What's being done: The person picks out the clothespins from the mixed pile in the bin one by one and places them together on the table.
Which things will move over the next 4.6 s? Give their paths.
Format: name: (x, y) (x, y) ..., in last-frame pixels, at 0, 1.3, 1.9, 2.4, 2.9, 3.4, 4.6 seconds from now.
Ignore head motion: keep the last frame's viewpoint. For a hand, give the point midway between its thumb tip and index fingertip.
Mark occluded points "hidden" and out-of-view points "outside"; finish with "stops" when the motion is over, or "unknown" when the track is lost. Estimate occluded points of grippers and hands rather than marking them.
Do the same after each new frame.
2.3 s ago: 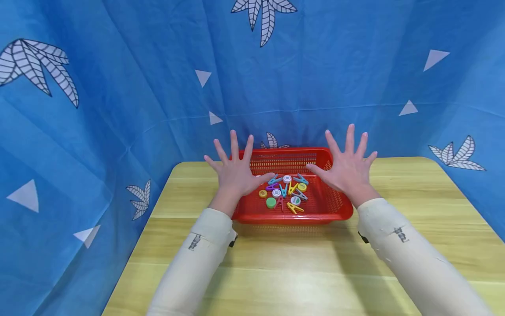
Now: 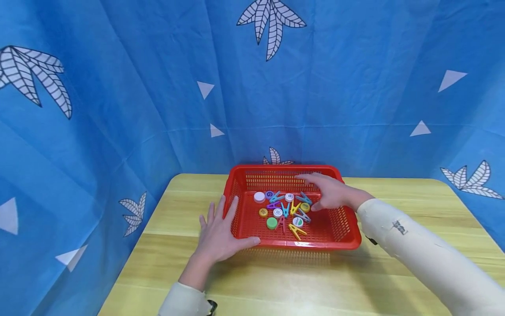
right hand: (304, 193) (304, 198) (304, 203) (301, 199) (299, 192) (300, 191) (304, 200)

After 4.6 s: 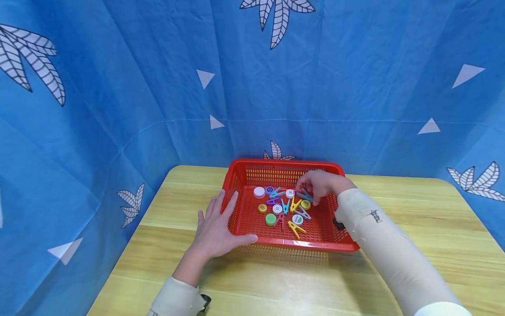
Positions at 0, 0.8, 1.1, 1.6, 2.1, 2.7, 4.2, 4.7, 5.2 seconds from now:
light blue clothespin: (305, 196) (305, 196) (305, 196) (305, 196) (305, 196) (304, 207) (310, 200) (314, 198) (326, 193)
right hand: (305, 197) (299, 200) (296, 203) (296, 204) (299, 204) (297, 208) (300, 197) (304, 190) (318, 185)

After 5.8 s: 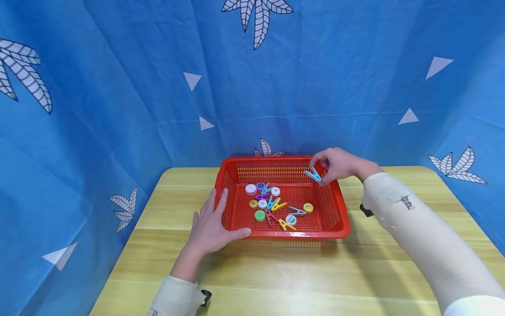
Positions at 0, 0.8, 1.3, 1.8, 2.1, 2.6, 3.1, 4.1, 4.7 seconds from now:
light blue clothespin: (314, 176) (330, 173) (341, 174) (347, 179) (351, 182) (356, 190) stops
right hand: (316, 175) (333, 175) (343, 176) (348, 180) (353, 184) (358, 191) (356, 194) (360, 188) (359, 190)

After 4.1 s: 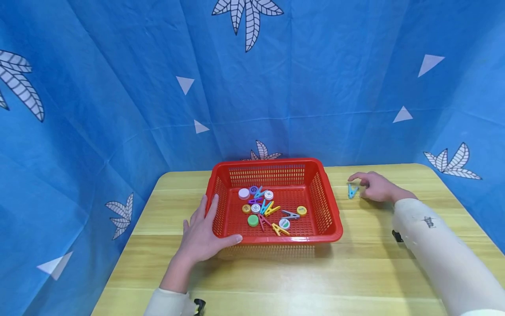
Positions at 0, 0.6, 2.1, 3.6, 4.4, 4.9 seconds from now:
right hand: (355, 187) (354, 190) (346, 192) (348, 190) (350, 182) (342, 174)

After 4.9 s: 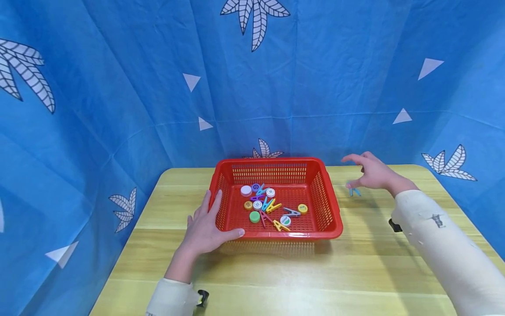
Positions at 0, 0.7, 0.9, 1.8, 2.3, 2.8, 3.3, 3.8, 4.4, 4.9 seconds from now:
right hand: (343, 174) (328, 166) (322, 166) (296, 166) (282, 169) (274, 176) (274, 184) (276, 192) (273, 195) (272, 199)

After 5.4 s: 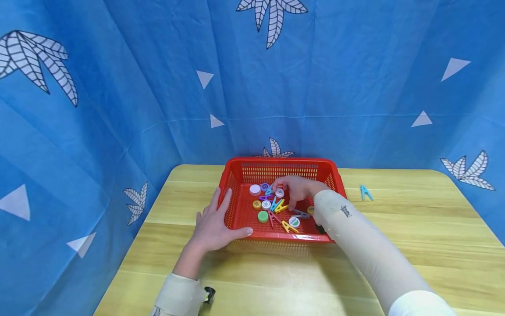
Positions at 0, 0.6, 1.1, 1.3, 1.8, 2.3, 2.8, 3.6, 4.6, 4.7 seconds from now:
yellow clothespin: (280, 207) (276, 202) (271, 200) (271, 200) (271, 200) (272, 199) (272, 200) (274, 194) (282, 181) (283, 179)
right hand: (281, 200) (278, 195) (275, 195) (274, 200) (272, 201) (273, 200) (274, 200) (277, 195) (285, 182) (285, 180)

